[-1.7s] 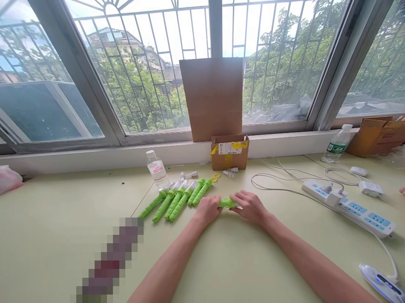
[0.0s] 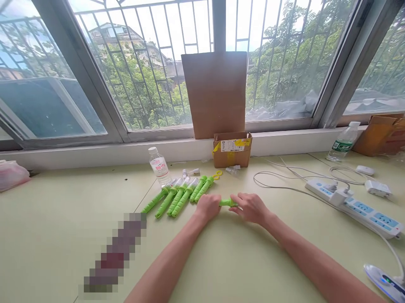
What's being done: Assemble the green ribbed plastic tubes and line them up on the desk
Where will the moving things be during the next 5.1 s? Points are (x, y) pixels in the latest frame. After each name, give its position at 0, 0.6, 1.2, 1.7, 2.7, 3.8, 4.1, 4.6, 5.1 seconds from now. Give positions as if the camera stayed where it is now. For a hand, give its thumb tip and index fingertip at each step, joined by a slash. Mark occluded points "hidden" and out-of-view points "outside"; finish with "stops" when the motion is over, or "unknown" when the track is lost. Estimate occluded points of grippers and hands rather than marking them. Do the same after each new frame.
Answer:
green ribbed tube with clear cap: (223, 203) (225, 204) (224, 204) (223, 202) (225, 202) (223, 199) (217, 196) (211, 194) (216, 193)
green ribbed tube without cap: (204, 189) (204, 189) (204, 189) (204, 189) (204, 189) (204, 189) (204, 189) (204, 189) (214, 185)
green ribbed tube without cap: (198, 189) (198, 189) (198, 189) (198, 189) (198, 189) (198, 189) (198, 189) (198, 189) (208, 183)
left hand: (217, 203)/(216, 204) (218, 205)/(218, 205) (219, 206)/(217, 207) (220, 205)/(218, 207) (218, 205)/(217, 204) (214, 201)/(216, 198) (211, 196)/(211, 193) (206, 190)/(204, 189) (210, 196)/(209, 190)
right hand: (232, 207)/(235, 202) (231, 207)/(233, 202) (231, 207)/(233, 202) (231, 206)/(227, 198) (231, 206)/(235, 205) (230, 205)/(228, 194) (231, 202)/(230, 189) (232, 201)/(230, 188) (233, 201)/(231, 184)

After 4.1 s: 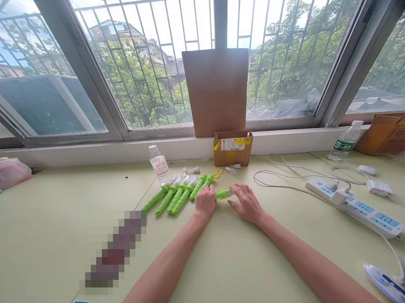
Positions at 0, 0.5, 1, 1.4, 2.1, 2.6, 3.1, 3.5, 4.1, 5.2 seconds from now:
green ribbed tube with clear cap: (217, 195) (211, 193) (216, 192) (219, 191) (198, 193) (197, 195) (192, 200) (197, 197) stops
green ribbed tube without cap: (207, 183) (207, 183) (214, 184) (222, 187) (222, 192) (222, 192) (222, 192) (222, 192) (219, 188) (219, 186)
green ribbed tube without cap: (198, 187) (198, 187) (207, 182) (216, 184) (215, 192) (215, 192) (215, 192) (214, 183) (211, 185) (209, 184)
left hand: (210, 195)/(211, 192) (206, 189)/(204, 188) (210, 195)/(209, 189) (221, 193)/(214, 192) (201, 192)/(204, 183) (208, 194)/(215, 188) (206, 193)/(209, 188) (218, 192)/(220, 187) (226, 198)/(225, 189) (223, 198)/(223, 198)
right hand: (231, 200)/(229, 188) (232, 200)/(229, 187) (232, 200)/(230, 183) (233, 199)/(235, 179) (233, 200)/(232, 181) (234, 199)/(232, 181) (233, 201)/(229, 192) (233, 200)/(230, 199) stops

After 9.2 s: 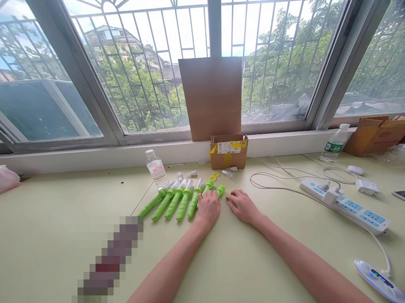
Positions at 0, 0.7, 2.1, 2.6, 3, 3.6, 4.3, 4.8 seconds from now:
right hand: (230, 202)/(227, 200) (230, 203)/(227, 201) (230, 203)/(227, 201) (231, 203)/(228, 201) (232, 204)/(228, 202) (232, 204)/(228, 203) (226, 192)/(221, 190) (223, 191)/(216, 184)

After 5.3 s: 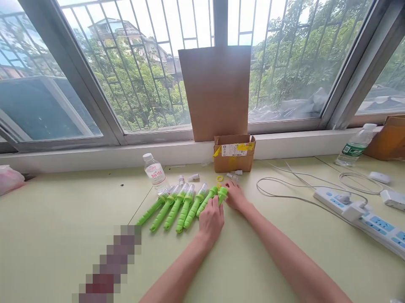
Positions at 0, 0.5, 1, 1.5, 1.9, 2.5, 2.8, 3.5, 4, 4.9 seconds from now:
green ribbed tube without cap: (220, 199) (220, 199) (226, 203) stops
yellow plastic ring: (223, 186) (229, 188) (235, 189) (236, 194) stops
left hand: (220, 206)/(218, 198) (220, 205)/(218, 198) (224, 210)/(224, 203) stops
right hand: (227, 195)/(222, 192) (230, 195)/(223, 191) (234, 187)/(234, 193) (236, 192)/(235, 196) (232, 196)/(234, 196) (232, 197)/(234, 196) (232, 197)/(235, 196) (233, 197)/(237, 198) (232, 197)/(233, 195) (231, 199)/(233, 196)

